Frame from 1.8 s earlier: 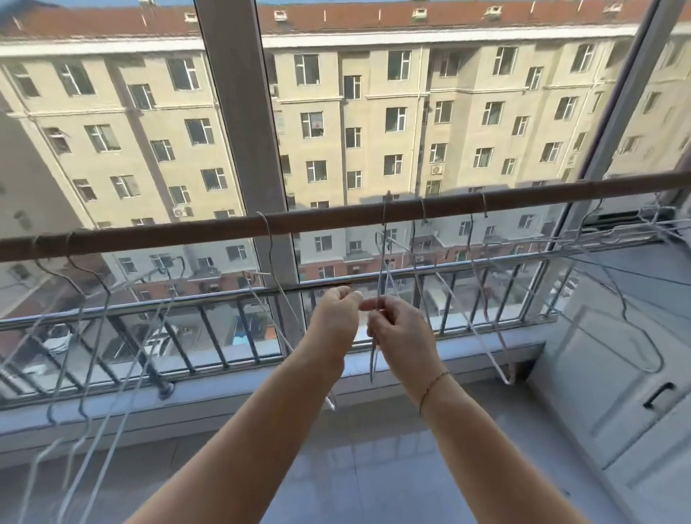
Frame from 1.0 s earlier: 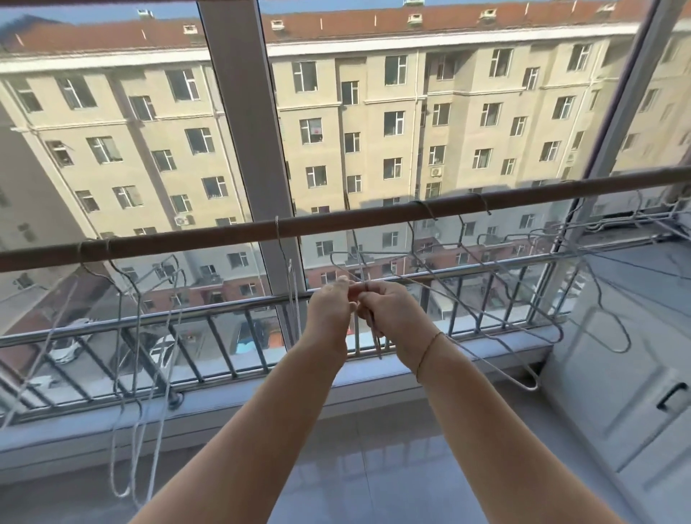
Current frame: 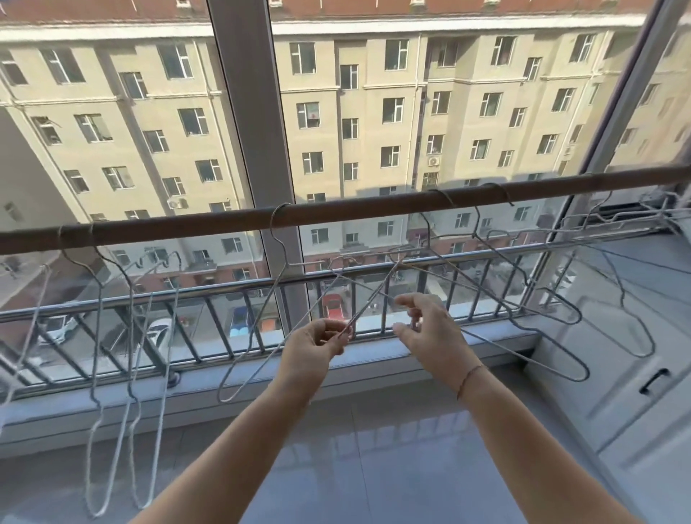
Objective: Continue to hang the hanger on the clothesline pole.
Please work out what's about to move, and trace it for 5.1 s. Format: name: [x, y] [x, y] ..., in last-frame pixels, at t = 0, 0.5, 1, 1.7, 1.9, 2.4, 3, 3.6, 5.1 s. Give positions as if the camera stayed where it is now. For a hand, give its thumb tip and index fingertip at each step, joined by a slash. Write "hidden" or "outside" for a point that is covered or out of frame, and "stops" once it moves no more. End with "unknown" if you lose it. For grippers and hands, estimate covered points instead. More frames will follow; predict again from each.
thin wire hanger: [362, 313] [346, 353] [393, 347] [353, 294] [325, 293] [310, 293] stops
white wire hanger: [486, 308] [486, 308] [486, 308] [486, 308] [486, 308] [486, 308] [433, 286] [371, 345] [378, 335]
left hand: [349, 334]/[353, 329] [326, 345]/[333, 338] [391, 317]/[387, 311] [356, 266]/[348, 254] [329, 274]/[327, 266] [382, 263]/[380, 238] [424, 241]/[432, 243] [382, 298]/[389, 296] [358, 238]/[363, 248]
right hand: [395, 323]/[393, 300] [392, 326]/[389, 325] [429, 368]/[417, 369] [362, 320]/[354, 310] [326, 316]/[325, 310] [411, 274]/[417, 241] [424, 253]/[417, 240] [420, 303]/[413, 292] [356, 254]/[346, 268]

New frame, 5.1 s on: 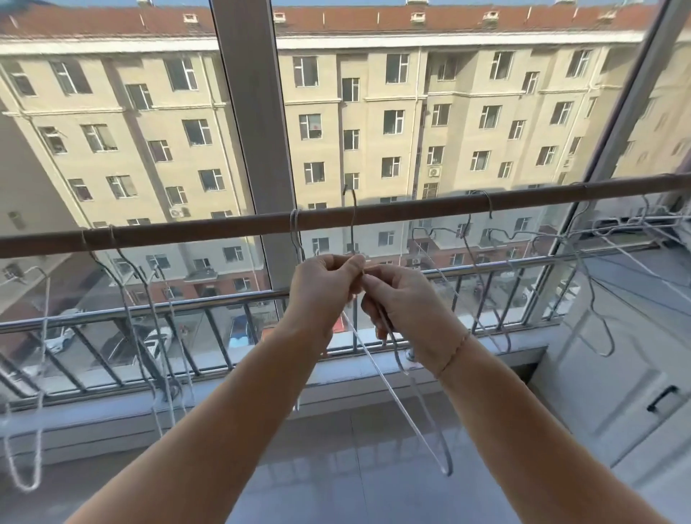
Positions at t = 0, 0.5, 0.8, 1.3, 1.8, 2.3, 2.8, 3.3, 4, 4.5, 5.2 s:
white wire hanger: [383, 357] [336, 337] [319, 326] stops
pale pink wire hanger: [470, 281] [470, 281] [470, 281] [571, 285] [558, 285] [593, 317] [663, 254] [672, 258] outside stops
pale pink wire hanger: hidden hidden hidden outside outside outside outside outside outside outside [651, 303]
left hand: [363, 256]/[368, 267] [336, 255]/[322, 243] [430, 251]/[426, 241] [490, 257]/[500, 259] [471, 267]/[475, 259] [495, 277]/[508, 273] [571, 227]/[576, 239] [594, 223]/[571, 222] outside [641, 230]/[660, 229] [621, 293]/[636, 286]
right hand: [361, 273]/[351, 288] [353, 292]/[347, 298] [449, 285]/[482, 263] [477, 291]/[477, 284] [495, 266]/[492, 258] [533, 300]/[524, 306] [570, 239]/[553, 246] [610, 262]/[595, 250] outside [683, 256]/[680, 257] [648, 292]/[624, 275]

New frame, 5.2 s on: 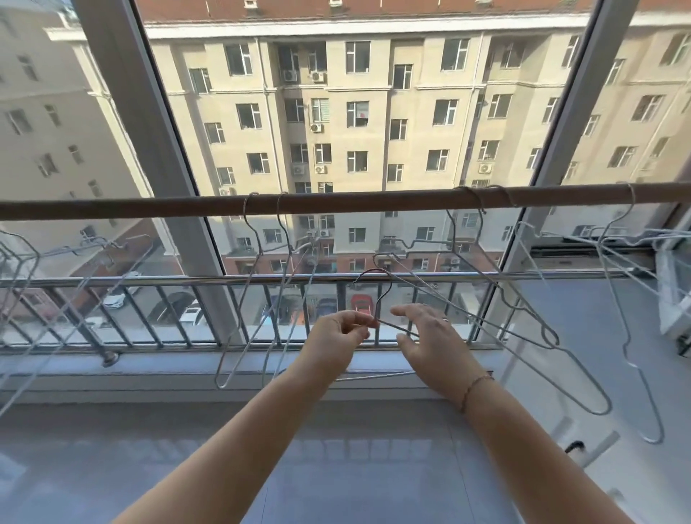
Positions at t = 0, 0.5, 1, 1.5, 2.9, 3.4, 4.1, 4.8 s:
pale pink wire hanger: [373, 346] [415, 356] [353, 331] [324, 307] [335, 299] stops
thin wire hanger: [480, 292] [480, 292] [480, 292] [480, 292] [411, 305] [415, 379] [411, 328] [355, 300]
left hand: [367, 328]/[381, 323] [388, 302]/[389, 321] [348, 257]/[360, 273] [351, 281]/[316, 252] [390, 333]/[404, 332] [392, 339]/[400, 337] [400, 256]/[415, 276] [372, 250]/[359, 224]
right hand: [399, 331]/[390, 308] [411, 346]/[397, 343] [344, 292]/[331, 291] [360, 297]/[358, 287] [436, 324]/[427, 310] [443, 355]/[433, 363] [402, 287]/[387, 292] [392, 280]/[388, 275]

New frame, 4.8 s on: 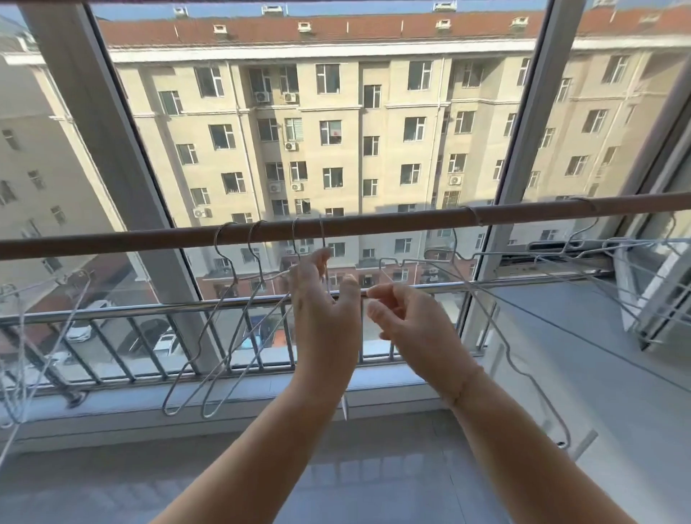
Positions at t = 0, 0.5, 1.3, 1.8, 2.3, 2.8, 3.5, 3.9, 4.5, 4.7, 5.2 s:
pinkish wire hanger: [491, 330] [492, 323] [430, 395] [464, 410] [510, 382] [406, 373] [402, 322] hidden hidden hidden hidden
left hand: [347, 273]/[333, 248] [484, 302]/[495, 310] [439, 360]/[449, 361] [447, 365]/[458, 368] [484, 311]/[486, 312] [380, 286]/[387, 288] [489, 297]/[442, 238] outside outside outside [633, 261]/[649, 265]
right hand: [368, 301]/[365, 295] [510, 342]/[496, 341] [475, 347]/[464, 329] [486, 375]/[483, 383] [485, 325]/[469, 322] [383, 297]/[372, 306] [511, 304]/[492, 301] outside outside outside/[686, 294] [661, 282]/[646, 290]

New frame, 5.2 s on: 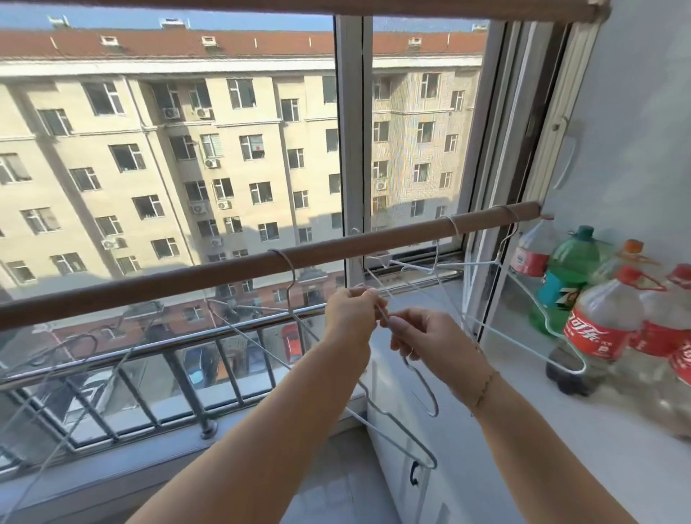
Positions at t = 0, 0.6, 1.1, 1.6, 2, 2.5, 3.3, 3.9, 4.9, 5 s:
grey wire hanger: [389, 330] [368, 395] [382, 409] [397, 358] [348, 344] [377, 331] stops
pale wire hanger: [453, 303] [453, 303] [453, 303] [453, 303] [453, 303] [453, 303] [453, 304] [406, 376] [530, 359] [529, 345]
left hand: [373, 293]/[383, 297] [377, 363]/[385, 363] [363, 363]/[360, 362] [389, 310]/[395, 317] [342, 307]/[351, 314] [412, 300]/[381, 254] [413, 272]/[429, 275] [395, 346]/[407, 340] [506, 327]/[516, 345] [513, 315]/[524, 329]
right hand: [387, 317]/[380, 326] [410, 341]/[399, 317] [425, 382]/[421, 392] [390, 340]/[382, 346] [341, 335]/[338, 342] [457, 326]/[462, 302] [429, 290]/[421, 291] [440, 332]/[427, 321] [511, 349]/[504, 359] [520, 333]/[512, 345]

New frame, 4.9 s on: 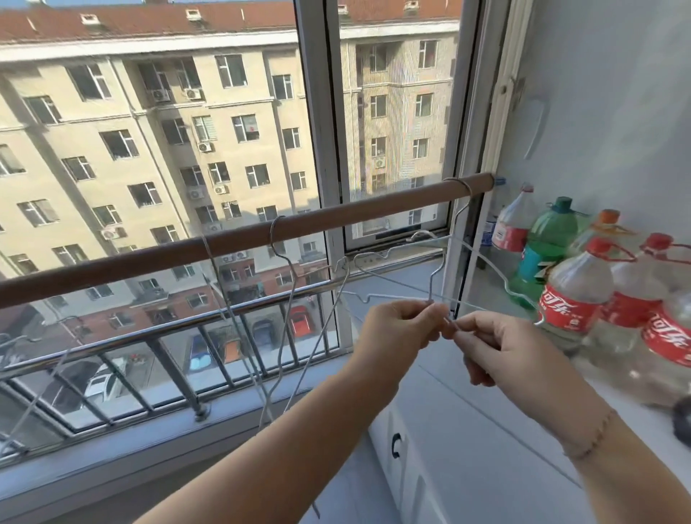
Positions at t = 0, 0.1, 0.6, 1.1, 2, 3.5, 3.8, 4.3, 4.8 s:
grey wire hanger: [243, 346] [243, 346] [243, 346] [243, 346] [243, 346] [243, 346] [258, 343] [248, 378] [235, 372]
grey wire hanger: [302, 324] [302, 324] [302, 324] [302, 324] [302, 324] [302, 324] [291, 327] [292, 313] [339, 311]
pale wire hanger: [448, 340] [447, 326] [437, 267] [444, 295] [444, 306] [420, 302] stops
left hand: [448, 306]/[456, 325] [455, 293]/[463, 307] [439, 237]/[446, 248] [397, 252]/[393, 245] [435, 261]/[439, 265] [242, 302]/[225, 291] [279, 336]/[280, 339] [259, 358]/[270, 370] [241, 358]/[252, 367]
right hand: [449, 328]/[441, 339] [457, 312]/[449, 324] [442, 249]/[433, 260] [441, 276]/[436, 274] [456, 239]/[454, 256] [323, 316]/[326, 312] [282, 335]/[285, 341] [284, 323]/[280, 337] [339, 309]/[325, 316]

